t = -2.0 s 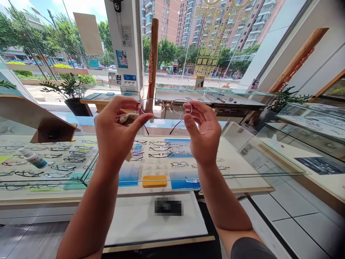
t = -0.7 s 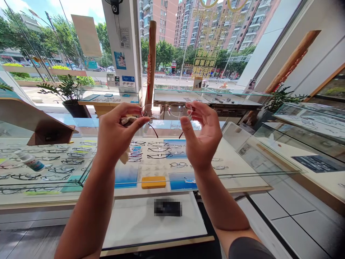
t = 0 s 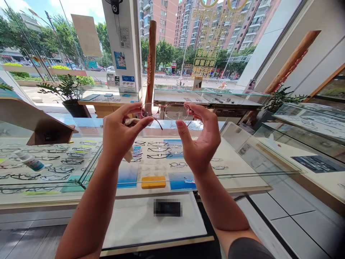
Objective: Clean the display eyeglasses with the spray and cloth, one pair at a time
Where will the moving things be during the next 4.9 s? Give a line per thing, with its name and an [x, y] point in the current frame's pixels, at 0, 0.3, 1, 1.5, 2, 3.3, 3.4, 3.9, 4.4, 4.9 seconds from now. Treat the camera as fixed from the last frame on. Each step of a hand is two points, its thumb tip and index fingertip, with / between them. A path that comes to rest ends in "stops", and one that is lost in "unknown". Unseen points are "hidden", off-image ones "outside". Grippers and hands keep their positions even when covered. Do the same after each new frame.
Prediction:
left hand: [154, 118]/[144, 105] [155, 118]/[145, 108] [153, 116]/[139, 100] [154, 113]/[141, 98] [150, 114]/[135, 96] [152, 117]/[135, 100] [153, 117]/[135, 100] [154, 117]/[141, 100] [157, 118]/[142, 101] [158, 119]/[143, 102]
right hand: [179, 124]/[188, 106] [180, 121]/[188, 104] [180, 119]/[190, 101] [178, 124]/[188, 105] [177, 121]/[187, 102] [190, 117]/[188, 104] [192, 116]/[188, 105] [193, 113]/[190, 108] stops

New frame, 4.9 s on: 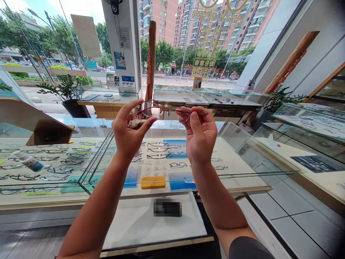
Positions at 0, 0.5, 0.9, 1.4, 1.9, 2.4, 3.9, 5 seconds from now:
eyeglasses with red temples: [164, 111] [162, 111] [160, 114] [162, 126] [160, 131] [163, 125] [162, 160] [160, 163]
eyeglasses with black temples: [157, 156] [157, 156] [157, 156] [157, 156] [157, 156] [157, 156] [157, 156] [167, 155]
beige cleaning cloth: [136, 125] [139, 128] [140, 137] [138, 140] [139, 143] [141, 137] [143, 169] [141, 169]
left hand: [158, 119]/[143, 102] [159, 118]/[143, 103] [157, 116]/[140, 100] [162, 129]/[154, 107] [163, 131]/[159, 110] [160, 123]/[155, 114] [157, 160]/[157, 160] [159, 155]/[158, 154]
right hand: [192, 113]/[190, 111] [189, 113]/[188, 112] [184, 113]/[182, 112] [171, 121]/[169, 123] [164, 128]/[165, 132] [167, 122]/[167, 125] [179, 116]/[179, 125] [180, 114]/[179, 125]

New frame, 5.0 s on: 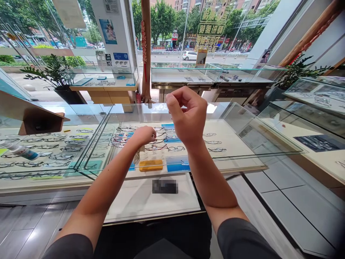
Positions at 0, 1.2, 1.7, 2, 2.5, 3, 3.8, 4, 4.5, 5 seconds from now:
eyeglasses with black temples: [157, 141] [125, 95] hidden [133, 99] hidden [129, 89] hidden hidden [104, 102] [101, 108]
beige cleaning cloth: [137, 154] [131, 140] [127, 140] [116, 142] [123, 141] [126, 139] [127, 141] [125, 145] [81, 163] [41, 175]
left hand: [154, 140]/[154, 139] [148, 104]/[145, 108] [150, 109]/[144, 114] [143, 111]/[139, 116] [148, 111]/[141, 118] [142, 105]/[140, 111] [147, 108]/[144, 113] [146, 109]/[144, 113] [73, 142]/[71, 128] [23, 154]/[2, 150]
right hand: [167, 92]/[168, 107] [154, 105]/[157, 115] [152, 109]/[155, 115] [174, 95]/[174, 99] [151, 106]/[171, 81] [171, 112]/[166, 85] [136, 121]/[139, 111] [135, 119]/[136, 116] [140, 117]/[139, 109] [141, 118]/[140, 111]

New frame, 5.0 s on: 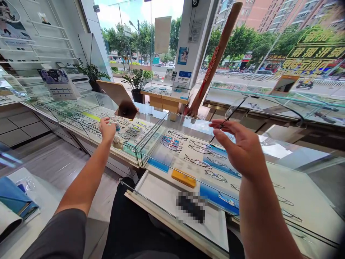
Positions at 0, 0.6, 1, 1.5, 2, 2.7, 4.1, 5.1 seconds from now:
eyeglasses with black temples: [240, 119] [249, 117] [248, 118] [236, 122] [220, 130] [221, 128] stops
beige cleaning cloth: [116, 141] [124, 133] [185, 128] [191, 143] [185, 142] [187, 146] hidden [132, 132]
small white spray bottle: [115, 126] [121, 116] [185, 100] [208, 108] [209, 118] [217, 117] hidden [152, 123]
left hand: [116, 124]/[110, 119] [127, 119]/[125, 118] [182, 108]/[181, 102] [187, 87]/[187, 121] [206, 105]/[195, 130] [208, 107]/[195, 133] unknown
right hand: [213, 130]/[211, 123] [220, 129]/[215, 122] [225, 128]/[219, 122] [219, 129]/[209, 129] [214, 131]/[203, 132] [216, 131]/[203, 135] [225, 117]/[216, 119] [227, 117]/[217, 120]

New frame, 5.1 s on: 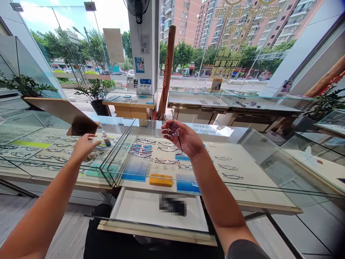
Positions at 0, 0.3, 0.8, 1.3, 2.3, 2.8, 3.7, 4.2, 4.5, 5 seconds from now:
eyeglasses with black temples: [173, 130] [171, 130] [170, 129] [174, 128] [179, 125] [177, 124] [172, 131] [163, 131] [171, 130] [172, 129]
beige cleaning cloth: [94, 153] [103, 145] [151, 134] [154, 135] [163, 133] [160, 138] [158, 134] [153, 131] [153, 135] [163, 135]
left hand: [101, 140]/[95, 137] [106, 126]/[100, 116] [147, 115]/[141, 105] [149, 121]/[146, 113] [170, 124]/[166, 131] [167, 128]/[160, 134] [160, 120]/[150, 128] [157, 119]/[150, 125] [158, 121]/[150, 127] [164, 124]/[160, 131]
right hand: [173, 120]/[166, 123] [171, 121]/[165, 125] [172, 121]/[166, 126] [174, 120]/[171, 122] [180, 117]/[175, 118] [181, 116]/[175, 118] [174, 121]/[167, 124] [163, 129]/[158, 136] [172, 122]/[166, 127] [172, 121]/[165, 124]

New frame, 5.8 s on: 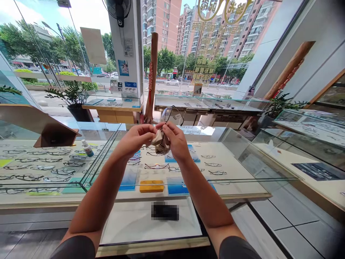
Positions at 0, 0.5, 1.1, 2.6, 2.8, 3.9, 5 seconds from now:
eyeglasses with black temples: [169, 122] [170, 122] [171, 119] [166, 95] [165, 95] [162, 98] [162, 100]
beige cleaning cloth: [160, 141] [162, 143] [166, 139] [163, 110] [162, 109] [161, 110] [160, 112]
left hand: [162, 135]/[156, 136] [166, 134]/[157, 135] [168, 135]/[165, 140] [169, 107]/[165, 115] [167, 108]/[165, 111] [166, 108]/[163, 112] [163, 101]/[162, 111]
right hand: [162, 124]/[157, 129] [166, 124]/[160, 128] [170, 123]/[161, 126] [168, 96]/[161, 102] [166, 97]/[160, 101] [163, 99]/[160, 102] [161, 100]/[158, 102]

